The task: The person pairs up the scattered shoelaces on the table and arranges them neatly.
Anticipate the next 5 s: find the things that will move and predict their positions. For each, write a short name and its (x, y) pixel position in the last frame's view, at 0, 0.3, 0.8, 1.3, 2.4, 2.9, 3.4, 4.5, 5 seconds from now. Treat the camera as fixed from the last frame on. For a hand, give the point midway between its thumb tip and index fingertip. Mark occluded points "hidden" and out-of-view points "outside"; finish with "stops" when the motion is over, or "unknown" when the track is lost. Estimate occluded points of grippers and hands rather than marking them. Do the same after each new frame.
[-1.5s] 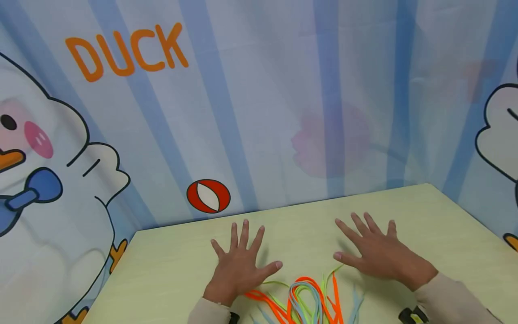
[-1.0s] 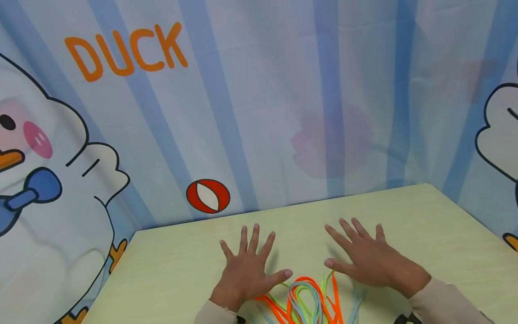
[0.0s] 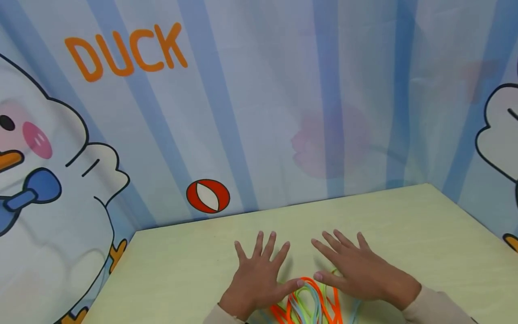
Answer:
orange shoelace: (308, 280) (308, 280) (308, 280) (308, 280) (308, 280) (307, 288) (308, 290) (312, 256) (303, 251)
left hand: (292, 253) (294, 255) (296, 266) (296, 275) (291, 283) (293, 279) (300, 279) (301, 276) (293, 258)
right hand: (309, 250) (308, 251) (306, 257) (305, 271) (318, 287) (323, 284) (317, 286) (316, 245) (322, 233)

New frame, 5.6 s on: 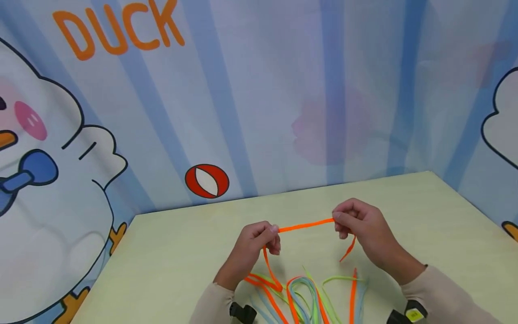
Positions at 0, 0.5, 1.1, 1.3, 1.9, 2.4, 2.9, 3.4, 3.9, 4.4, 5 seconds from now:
orange shoelace: (295, 228) (295, 219) (288, 211) (287, 209) (289, 205) (288, 203) (288, 201) (289, 203) (291, 204) stops
left hand: (274, 229) (270, 221) (253, 208) (249, 206) (238, 203) (234, 202) (232, 202) (228, 204) (227, 204) (221, 205) (218, 206)
right hand: (326, 211) (332, 206) (336, 203) (339, 202) (348, 196) (355, 193) (360, 190) (364, 189) (368, 189) stops

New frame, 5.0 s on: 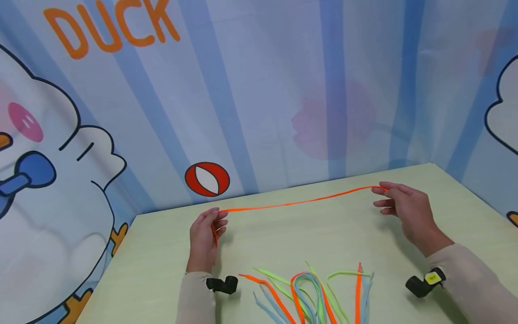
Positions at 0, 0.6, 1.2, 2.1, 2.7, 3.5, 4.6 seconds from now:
orange shoelace: (293, 204) (294, 208) (294, 211) (291, 214) stops
left hand: (220, 205) (220, 206) (220, 208) (210, 212) (206, 213) (200, 210) (275, 227)
right hand: (374, 183) (368, 186) (364, 190) (366, 192) (364, 197) (358, 198) (328, 221)

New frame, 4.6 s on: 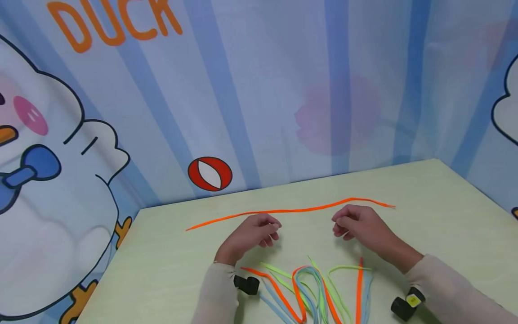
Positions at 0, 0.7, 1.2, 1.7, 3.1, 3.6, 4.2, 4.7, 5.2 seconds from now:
orange shoelace: (302, 267) (302, 267) (303, 266) (303, 266) (310, 243) (309, 232) (306, 228) (296, 223) (300, 223)
left hand: (277, 222) (300, 253) (300, 258) (299, 258) (304, 240) (300, 231) (295, 225) (286, 218) (291, 220)
right hand: (329, 216) (326, 219) (326, 220) (325, 222) (309, 241) (313, 233) (318, 228) (306, 236) (303, 240)

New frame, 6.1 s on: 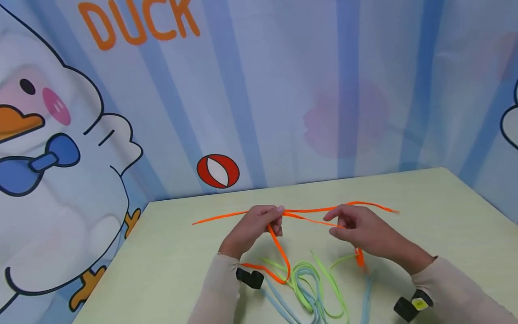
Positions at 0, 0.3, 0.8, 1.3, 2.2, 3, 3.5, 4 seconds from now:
orange shoelace: (304, 219) (301, 218) (299, 216) (296, 214) (295, 208) (293, 202) (292, 199) (295, 198)
left hand: (280, 214) (273, 215) (264, 214) (256, 213) (244, 208) (233, 203) (225, 200) (222, 200)
right hand: (321, 222) (325, 222) (331, 218) (336, 215) (341, 207) (348, 203) (353, 198) (360, 191)

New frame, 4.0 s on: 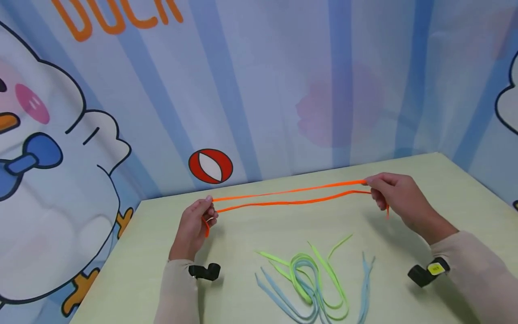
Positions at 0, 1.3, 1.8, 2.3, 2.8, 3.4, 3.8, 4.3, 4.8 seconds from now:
orange shoelace: (290, 191) (292, 194) (292, 205) stops
left hand: (216, 196) (210, 197) (203, 198) (202, 198) (206, 200) stops
right hand: (356, 181) (369, 179) (374, 178) (365, 182) (358, 187) (357, 192) (363, 186) stops

